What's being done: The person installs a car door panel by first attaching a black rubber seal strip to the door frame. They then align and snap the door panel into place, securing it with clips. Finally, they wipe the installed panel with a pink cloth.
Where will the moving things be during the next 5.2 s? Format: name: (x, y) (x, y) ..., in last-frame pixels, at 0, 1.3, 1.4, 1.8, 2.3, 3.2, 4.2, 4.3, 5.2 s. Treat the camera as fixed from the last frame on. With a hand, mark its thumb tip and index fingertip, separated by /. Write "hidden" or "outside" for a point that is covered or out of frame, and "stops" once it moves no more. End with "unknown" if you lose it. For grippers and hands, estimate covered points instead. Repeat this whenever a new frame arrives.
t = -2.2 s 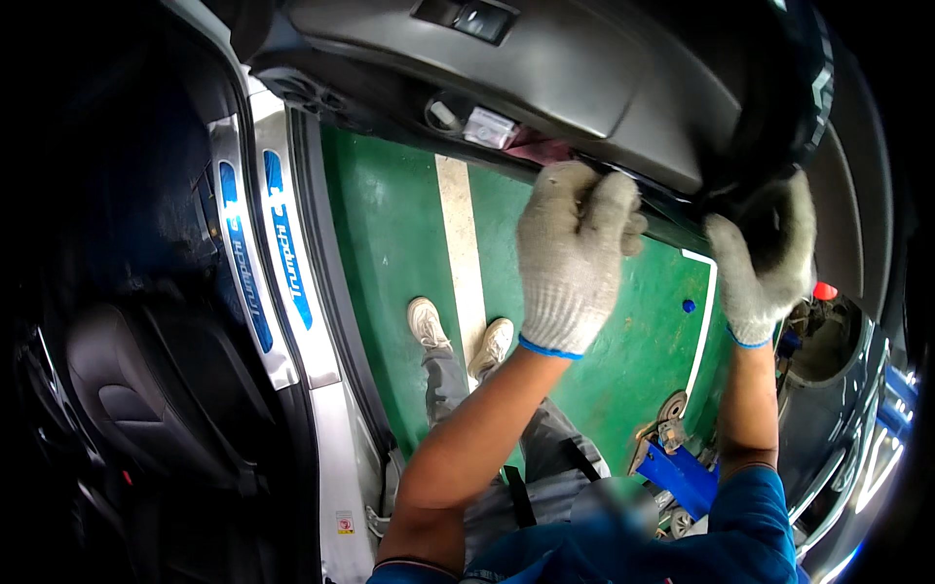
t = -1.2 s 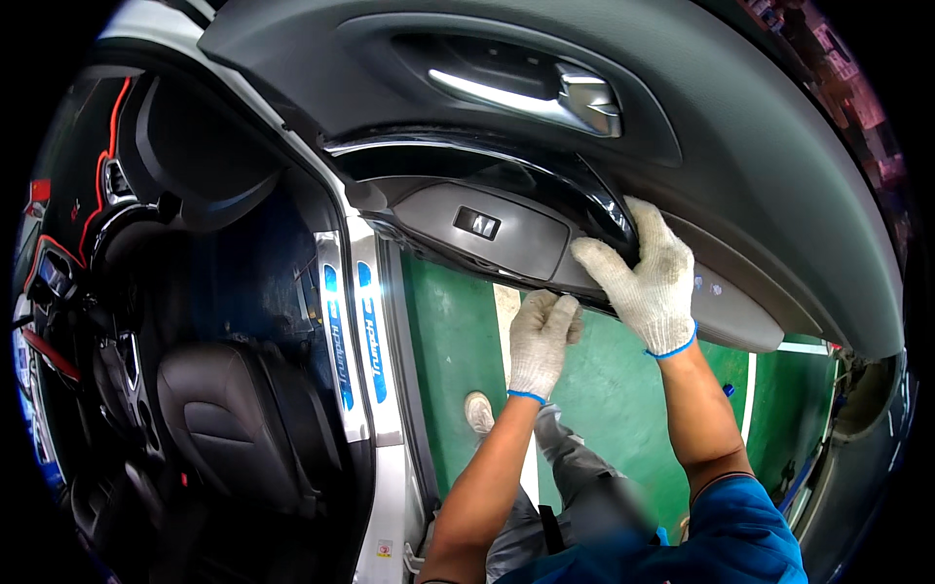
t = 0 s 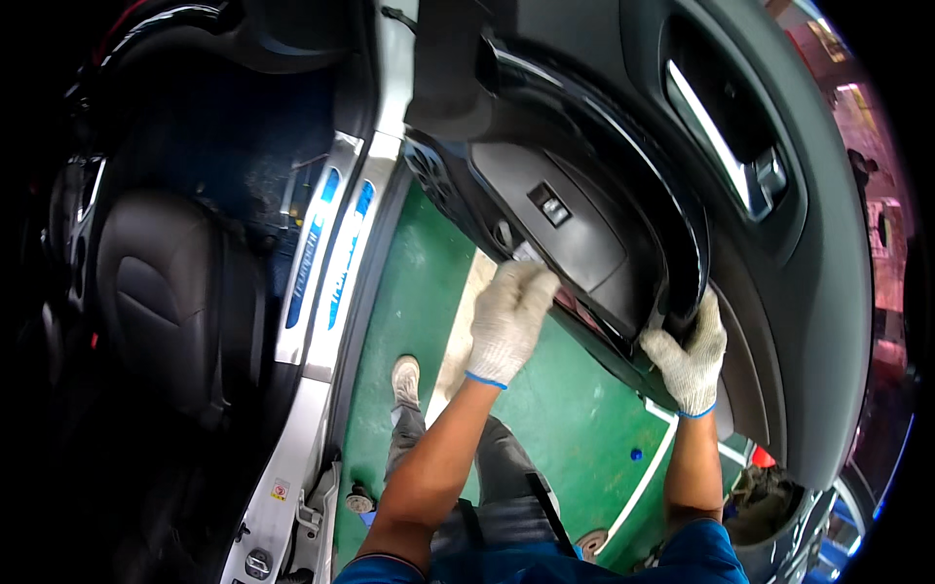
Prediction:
left hand: (554, 280)/(542, 267) (552, 90)/(488, 42) (561, 106)/(476, 52) (639, 214)/(640, 220) (640, 218)/(651, 234) (573, 311)/(573, 313) (576, 309)/(575, 314) (567, 304)/(569, 307) (435, 317)/(443, 322)
right hand: (644, 336)/(674, 275) (672, 338)/(668, 286) (659, 339)/(662, 286) (627, 325)/(655, 285) (633, 304)/(675, 247) (581, 433)/(594, 427) (572, 410)/(591, 406) (566, 418)/(587, 411) (572, 364)/(576, 363)

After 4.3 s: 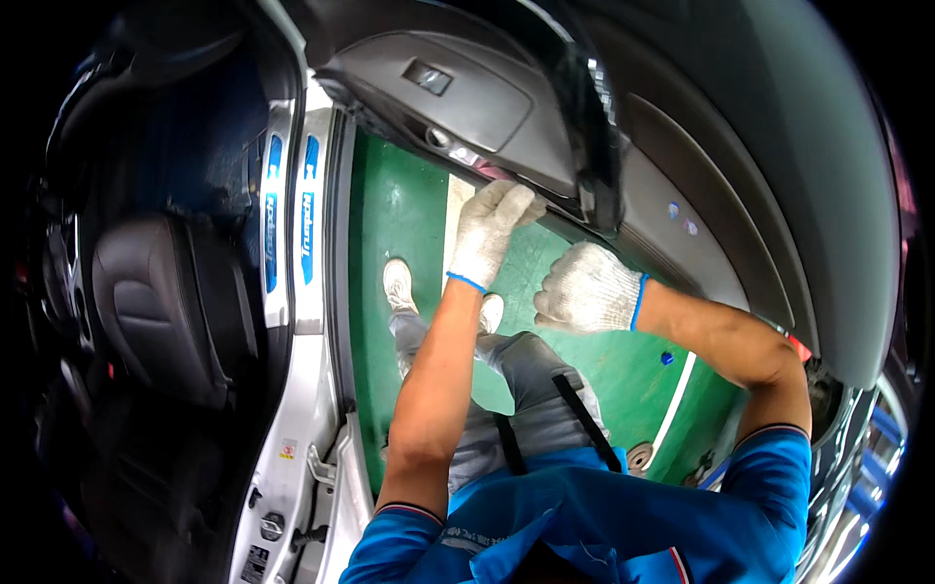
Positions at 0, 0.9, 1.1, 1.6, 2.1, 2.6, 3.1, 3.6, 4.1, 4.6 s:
small black plastic trim cover: hidden hidden hidden hidden hidden hidden (255, 191) (340, 194) (368, 178) outside
left hand: (518, 188)/(526, 193) (399, 239)/(410, 243) (392, 232)/(404, 235) (331, 219)/(357, 212) (221, 303)/(232, 300) (271, 331)/(279, 328) (254, 203)/(259, 195) (324, 202)/(324, 185) (350, 184)/(343, 160) (423, 96)/(410, 54)
right hand: (545, 315)/(567, 304) (489, 230)/(490, 225) (321, 245)/(303, 242) (275, 171)/(281, 162) (227, 190)/(232, 185) (224, 191)/(227, 183) (269, 197)/(271, 183) (357, 201)/(361, 188) (393, 190)/(395, 167) (552, 23)/outside

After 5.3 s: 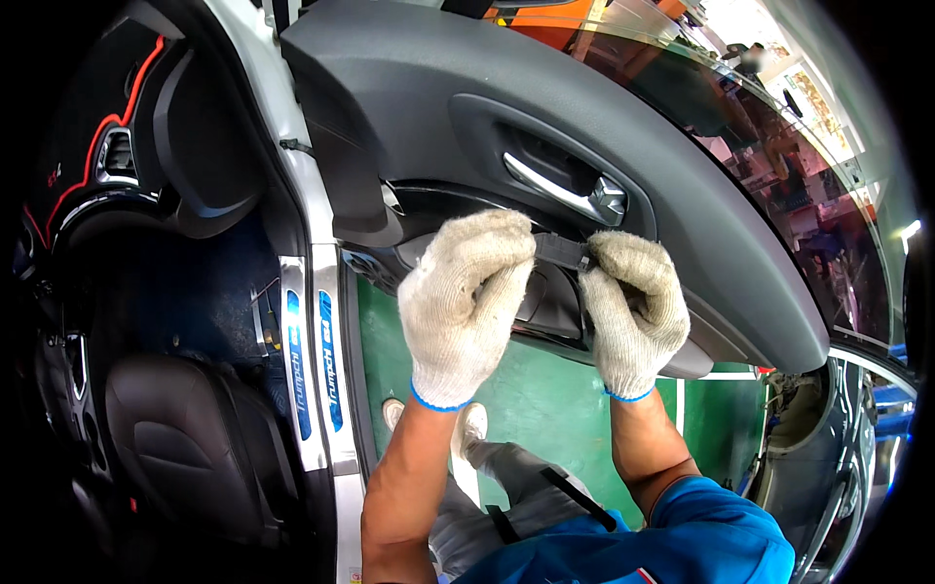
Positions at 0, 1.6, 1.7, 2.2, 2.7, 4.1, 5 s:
small black plastic trim cover: (558, 250) (549, 169) (548, 165) (546, 166) (542, 159) hidden hidden
left hand: (522, 263)/(525, 243) (509, 164)/(545, 147) (506, 164)/(541, 146) (505, 161)/(538, 141) (507, 207)/(524, 163) (562, 208)/(546, 150) (607, 250)/(581, 163)
right hand: (586, 273)/(603, 255) (555, 278)/(572, 184) (554, 275)/(572, 180) (550, 265)/(570, 170) (551, 260)/(567, 166) (563, 231)/(604, 145) (604, 353)/(619, 302)

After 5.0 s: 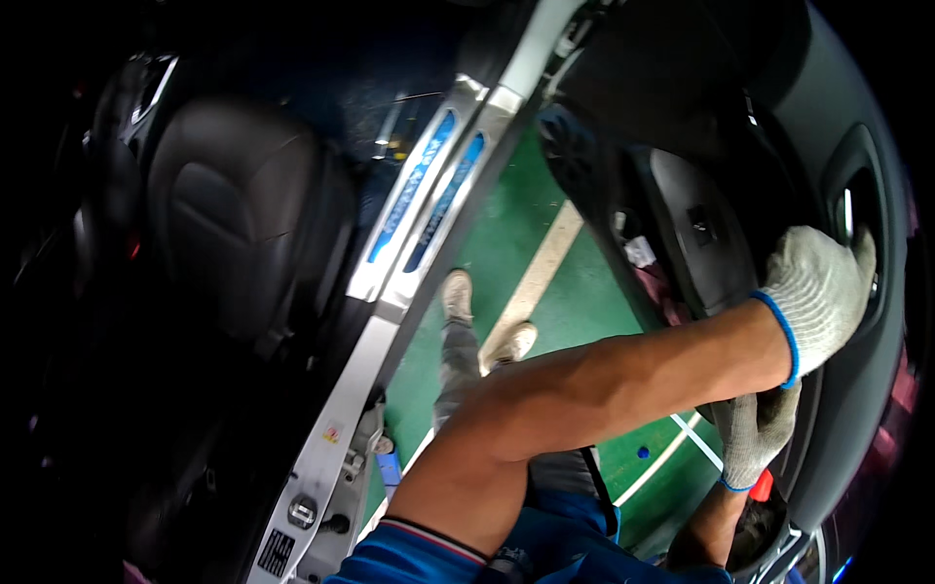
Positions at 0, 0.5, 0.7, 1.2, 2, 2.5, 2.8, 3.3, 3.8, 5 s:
yellow-handled screwdriver and metal pry tool bunch: (392, 136) (392, 136) (392, 136) (403, 124) (468, 255) (497, 326) (494, 330) (467, 319) (478, 334) (608, 364)
pink cloth: (660, 295) (660, 295) (660, 295) (660, 295) (660, 295) (660, 295) (660, 295) (660, 295) (653, 269) (612, 395)
left hand: (815, 307)/(843, 228) (467, 202)/(455, 190) (401, 158)/(380, 156) (406, 139)/(395, 134) (488, 256)/(490, 255) (512, 329)/(510, 331) (508, 329)/(511, 332) (485, 319)/(483, 319) (483, 346)/(491, 341) (579, 396)/(590, 383)
right hand: (743, 381)/(779, 350) (574, 345)/(575, 315) (505, 225)/(505, 208) (428, 93)/(429, 91) (525, 231)/(512, 225) (524, 336)/(520, 319) (538, 365)/(526, 352) (541, 399)/(535, 382) (660, 282)/(663, 275) (630, 422)/(628, 416)

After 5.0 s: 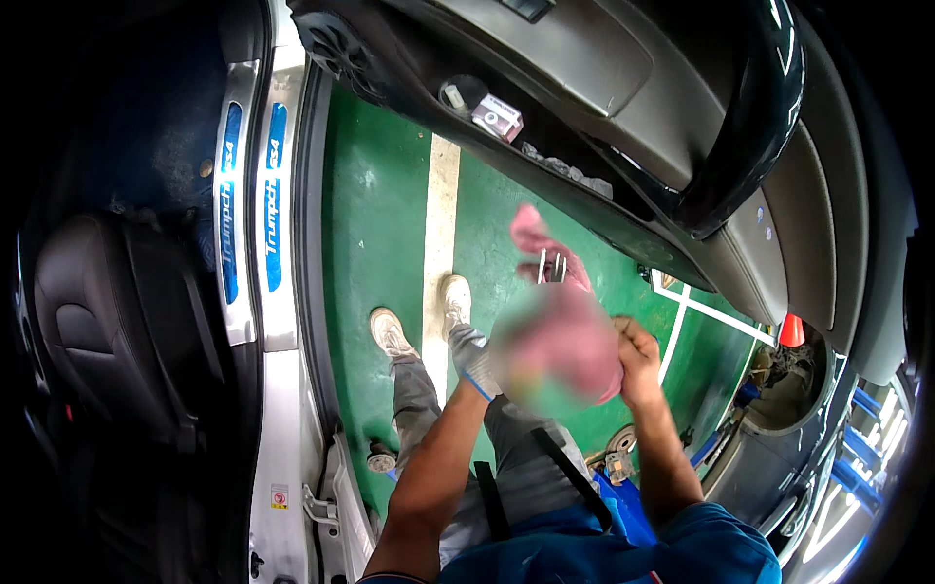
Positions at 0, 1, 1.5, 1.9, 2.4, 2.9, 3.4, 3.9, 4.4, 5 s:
yellow-handled screwdriver and metal pry tool bunch: (548, 280) (422, 363) (409, 368) (412, 358) (398, 367) (394, 375) (386, 374) (368, 374) (380, 388) (392, 394)
pink cloth: (562, 321) (556, 216) (545, 239) (757, 360) (813, 95) (710, 151) hidden hidden (324, 38) (369, 52)
left hand: (531, 333)/(539, 311) (441, 366)/(442, 355) (431, 370)/(430, 363) (428, 359)/(426, 350) (416, 362)/(415, 356) (413, 367)/(410, 364) (401, 364)/(400, 360) (379, 359)/(381, 358) (391, 377)/(389, 372) (399, 382)/(396, 376)
right hand: (606, 343)/(600, 335) (607, 218)/(592, 206) (593, 227)/(590, 220) (766, 359)/(779, 334) outside (670, 236)/(654, 213) unknown

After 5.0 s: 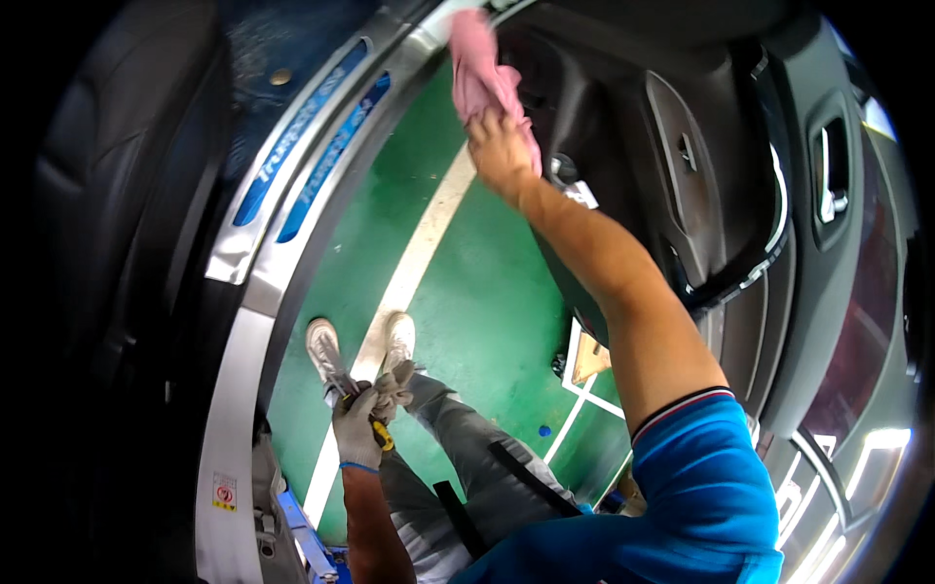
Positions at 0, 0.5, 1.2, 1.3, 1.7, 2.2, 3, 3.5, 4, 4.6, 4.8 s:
yellow-handled screwdriver and metal pry tool bunch: (359, 403) (364, 398) (336, 388) (333, 388) (321, 392) (317, 388) (325, 418) (337, 433) (348, 419) (354, 421) (375, 408)
pink cloth: (486, 88) (599, 166) (673, 115) (624, 81) (675, 207) (605, 385) (559, 216) (554, 215) (599, 234) (584, 230) (587, 244)
left hand: (372, 392)/(369, 385) (380, 387)/(376, 381) (359, 382)/(358, 377) (352, 384)/(353, 380) (331, 379)/(339, 377) (335, 378)/(342, 372) (345, 418)/(344, 410) (360, 423)/(357, 417) (372, 421)/(373, 417) (379, 422)/(379, 417) (402, 413)/(399, 405)
right hand: (489, 162)/(486, 149) (588, 207)/(584, 185) (639, 154)/(666, 139) (598, 116)/(616, 98) (628, 282)/(654, 263) (610, 390)/(605, 372) (591, 278)/(591, 268) (580, 261)/(590, 243) (594, 250)/(596, 243) (562, 264)/(577, 243) (528, 368)/(532, 338)

